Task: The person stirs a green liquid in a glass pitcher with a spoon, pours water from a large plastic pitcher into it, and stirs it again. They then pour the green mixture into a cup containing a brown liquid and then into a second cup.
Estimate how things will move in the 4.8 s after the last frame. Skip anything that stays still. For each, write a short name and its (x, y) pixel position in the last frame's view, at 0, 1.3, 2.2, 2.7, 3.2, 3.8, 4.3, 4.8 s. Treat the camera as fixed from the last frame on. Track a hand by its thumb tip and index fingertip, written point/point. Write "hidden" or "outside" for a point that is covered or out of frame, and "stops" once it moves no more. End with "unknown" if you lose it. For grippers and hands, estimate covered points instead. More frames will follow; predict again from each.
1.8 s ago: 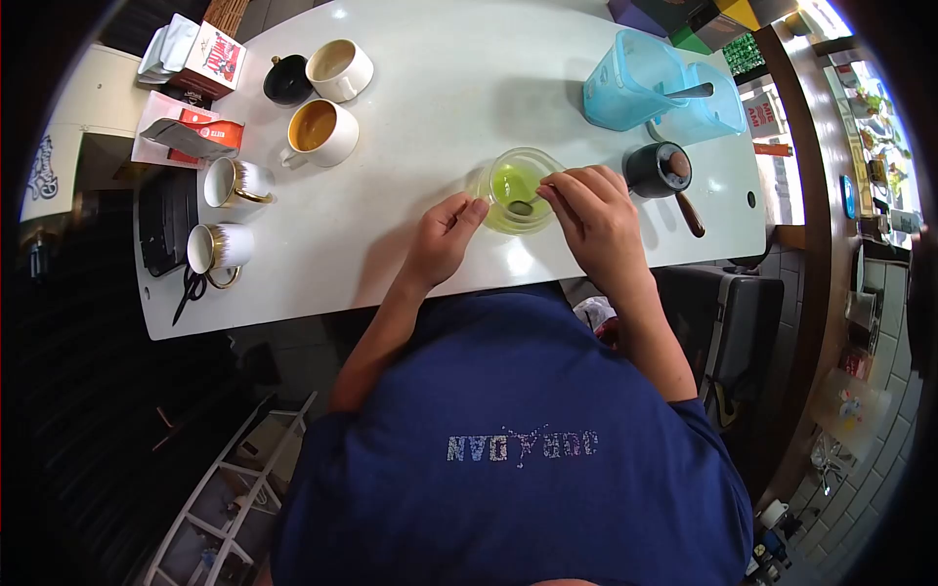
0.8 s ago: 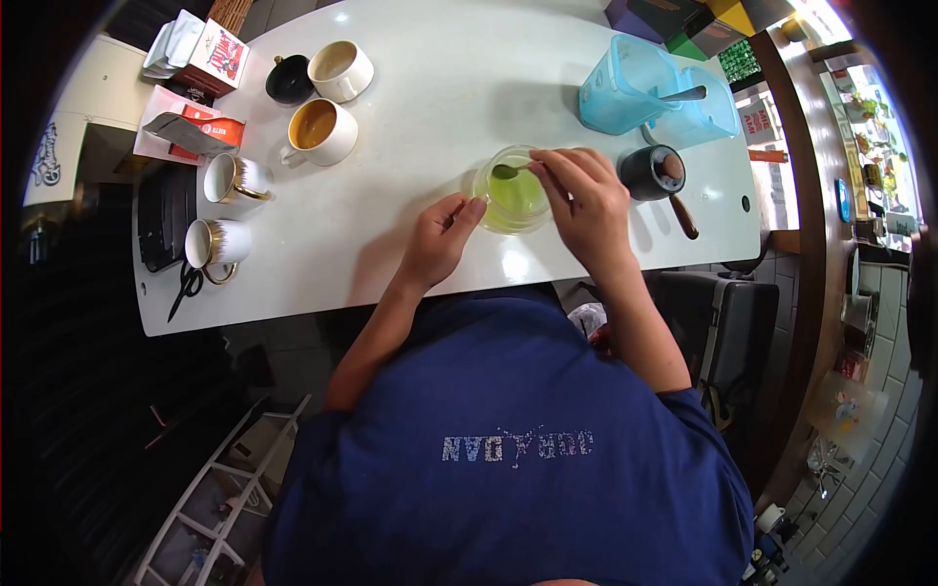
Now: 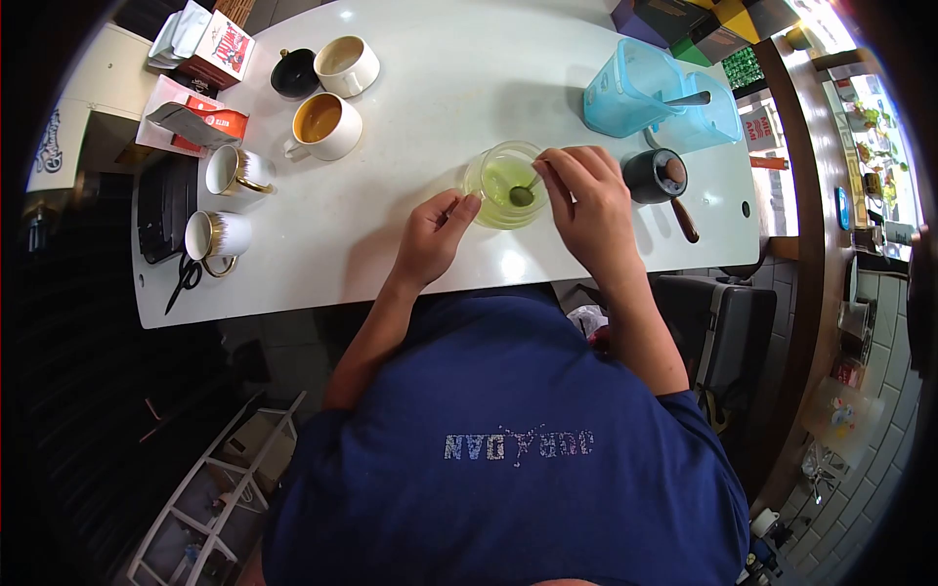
small glass pitcher: (507, 185) (511, 193) (502, 202) (510, 191) (566, 198) (668, 213) (706, 245) (724, 255)
long metal spoon: (531, 183) (528, 169) (519, 179) (567, 214) (701, 218) (717, 232) (705, 227) (702, 224)
left hand: (474, 195)/(475, 216) (476, 203)/(473, 228) (465, 213)/(464, 237) (461, 198)/(456, 230) (510, 196)/(496, 232) (624, 202)/(593, 238) (679, 234)/(650, 261) (706, 236)/(678, 258)
right hand: (544, 166)/(546, 158) (537, 169)/(542, 155) (528, 177)/(533, 166) (603, 242)/(615, 232) (756, 273)/(746, 247) (729, 261)/(726, 254) (719, 252)/(714, 247) (708, 251)/(710, 247)

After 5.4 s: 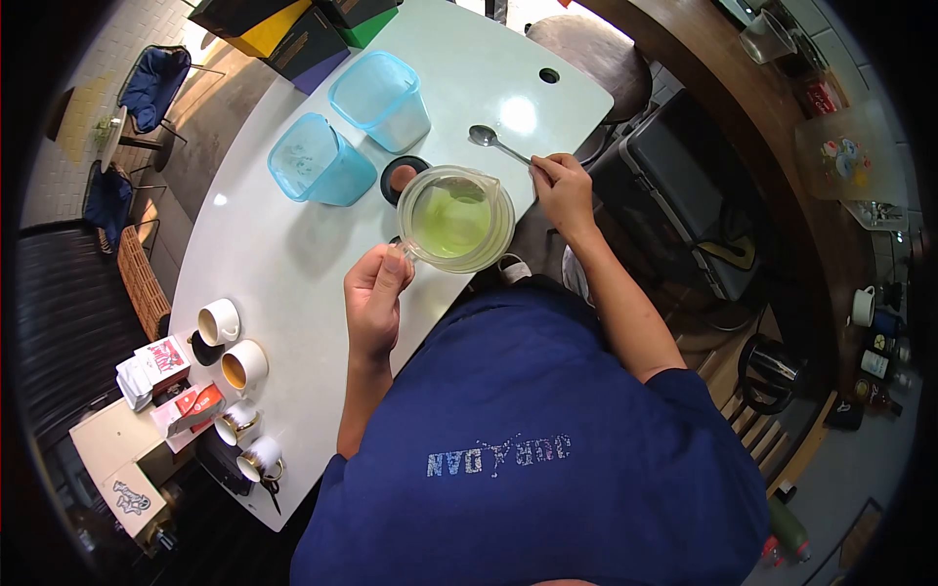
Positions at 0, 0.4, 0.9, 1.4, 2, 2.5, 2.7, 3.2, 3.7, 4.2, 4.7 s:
small glass pitcher: (456, 220) (456, 216) (455, 224) (483, 233) (693, 212) (697, 209) (678, 202) (672, 188) (629, 177) (630, 184) (633, 199)
large plastic pitcher: (846, 152) (846, 152) (846, 152) (846, 152) (846, 152) (858, 159) (869, 169) (855, 188) (807, 174) (776, 167) (774, 181)
left hand: (389, 248)/(402, 278) (389, 238)/(396, 271) (390, 247)/(396, 273) (423, 257)/(425, 281) (655, 222)/(650, 253) (662, 222)/(649, 257) (638, 220)/(634, 252) (627, 196)/(621, 232) (578, 195)/(575, 233) (595, 205)/(596, 222) (600, 215)/(596, 241)
right hand: (535, 165)/(536, 155) (534, 165)/(536, 156) (533, 165)/(537, 155) (592, 174)/(596, 169) (892, 224)/(896, 238) unknown

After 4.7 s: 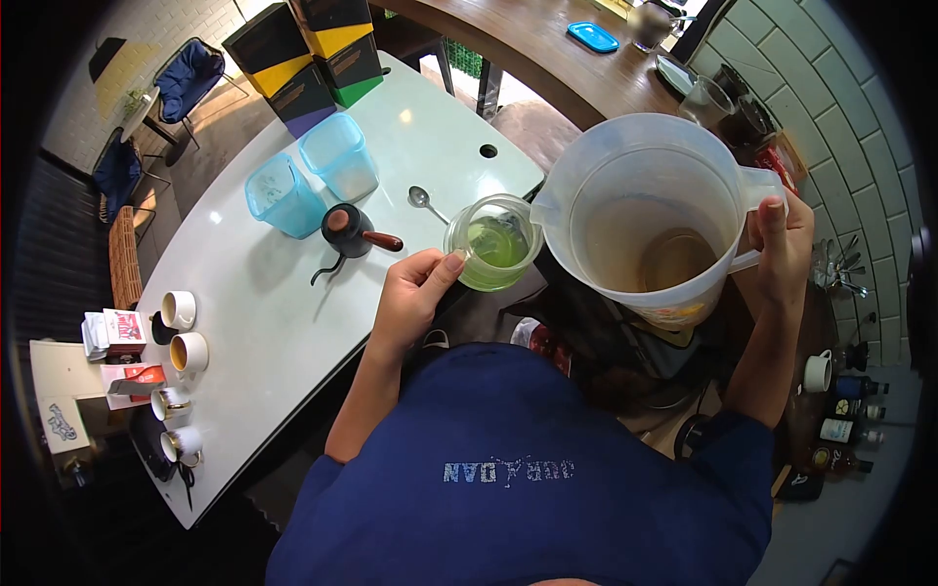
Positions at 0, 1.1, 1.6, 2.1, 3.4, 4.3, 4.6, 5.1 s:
large plastic pitcher: (649, 220) (652, 241) (645, 246) (642, 246) (634, 248) stops
left hand: (456, 252)/(458, 278) (475, 256)/(468, 284) (471, 258)/(463, 286) (474, 256)/(465, 285) (475, 256)/(467, 285) (472, 255)/(479, 277) (472, 256)/(477, 279) (474, 253)/(482, 272)
right hand: (771, 194)/(744, 207) (753, 212)/(735, 217) (736, 209)/(729, 229) (725, 205)/(715, 220) (707, 207)/(708, 222) stops

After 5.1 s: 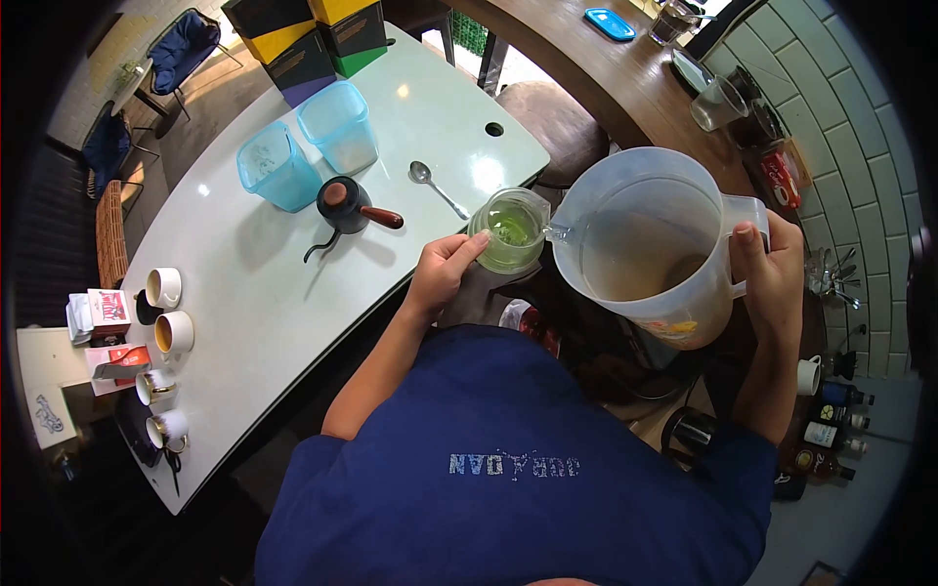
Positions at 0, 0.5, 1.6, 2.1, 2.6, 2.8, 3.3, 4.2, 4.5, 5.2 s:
small glass pitcher: (510, 230) (517, 233) (515, 239) (494, 242) (483, 241) (484, 244) (494, 252) (510, 236) (517, 235) (554, 239)
large plastic pitcher: (645, 245) (644, 244) (642, 251) (619, 241) (607, 240) (608, 244) (616, 250) (631, 248) (635, 248) (668, 270)
left hand: (482, 234)/(489, 255) (493, 237)/(502, 254) (490, 243)/(497, 265) (470, 246)/(474, 272) (459, 248)/(461, 278) (460, 253)/(469, 274) (472, 253)/(470, 284) (489, 238)/(495, 261) (496, 235)/(497, 261) (534, 238)/(537, 259)
right hand: (734, 218)/(727, 230) (732, 217)/(725, 230) (732, 221)/(724, 234) (708, 202)/(703, 214) (696, 189)/(689, 200) (696, 192)/(688, 201) (705, 203)/(698, 213) (720, 217)/(714, 229) (723, 221)/(718, 234) (747, 254)/(737, 263)

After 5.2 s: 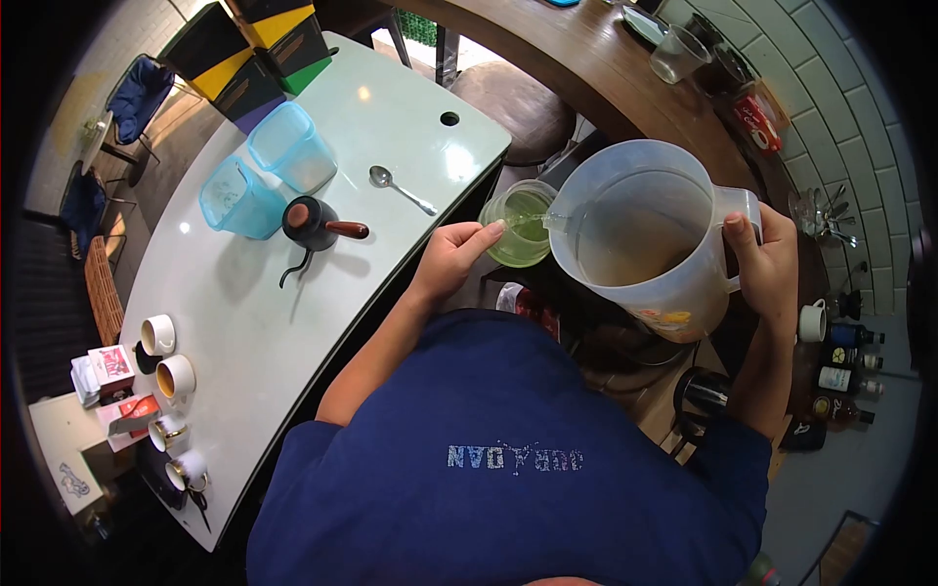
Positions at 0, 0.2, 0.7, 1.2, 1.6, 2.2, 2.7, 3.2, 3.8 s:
small glass pitcher: (519, 223) (536, 226) (573, 241) (585, 190) (536, 135) (514, 178) (505, 191) (414, 238) (259, 353)
large plastic pitcher: (639, 239) (655, 247) (681, 275) (772, 254) (807, 202) (777, 158) (769, 151) (761, 144) (744, 149)
left hand: (497, 225)/(505, 246) (514, 228)/(521, 247) (549, 237)/(550, 259) (532, 163)/(506, 201) (469, 118)/(450, 159) (445, 164)/(420, 218) (439, 186)/(422, 238) (345, 250)/(344, 293) (228, 375)/(242, 403)
right hand: (725, 209)/(717, 219) (738, 227)/(732, 235) (774, 267)/(755, 270) (870, 307)/(840, 317) (894, 277)/(865, 276) (856, 206)/(829, 223) (849, 194)/(822, 206) (841, 182)/(818, 187) (495, 159)/(502, 154)

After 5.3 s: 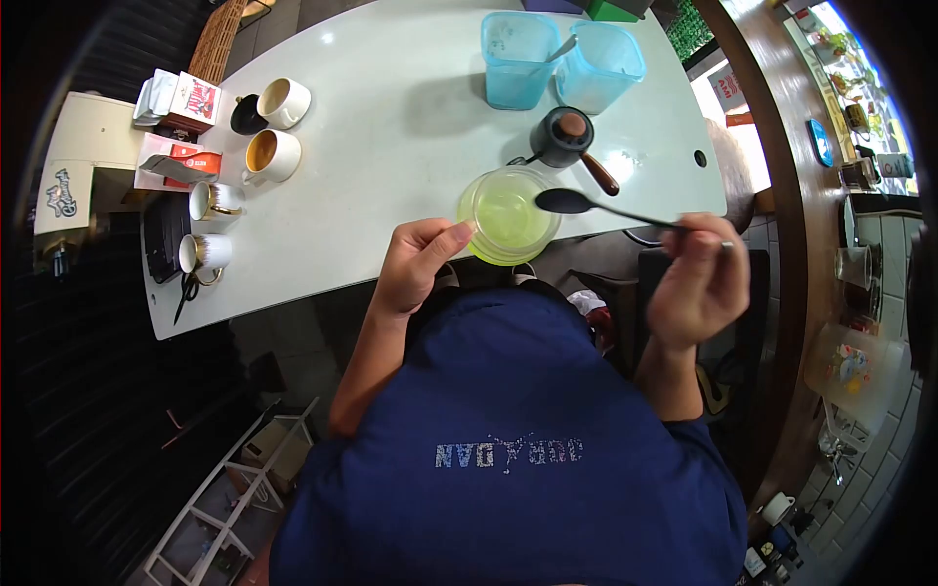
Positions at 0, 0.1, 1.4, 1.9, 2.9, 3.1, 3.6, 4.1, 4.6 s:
small glass pitcher: (509, 215) (497, 212) (482, 196) stops
long metal spoon: (623, 214) (556, 212) (491, 174) (494, 165) (478, 164) (486, 190) (495, 194) (489, 173) (473, 171)
left hand: (461, 223)/(455, 256) (453, 222)/(448, 254) (447, 210)/(444, 243) stops
right hand: (700, 225)/(690, 210) (604, 216)/(609, 206) (504, 182)/(507, 168) (506, 168)/(507, 155) (495, 172)/(496, 157) (497, 180)/(499, 164) (498, 187)/(500, 173) (503, 178)/(503, 164) (494, 185)/(493, 168)

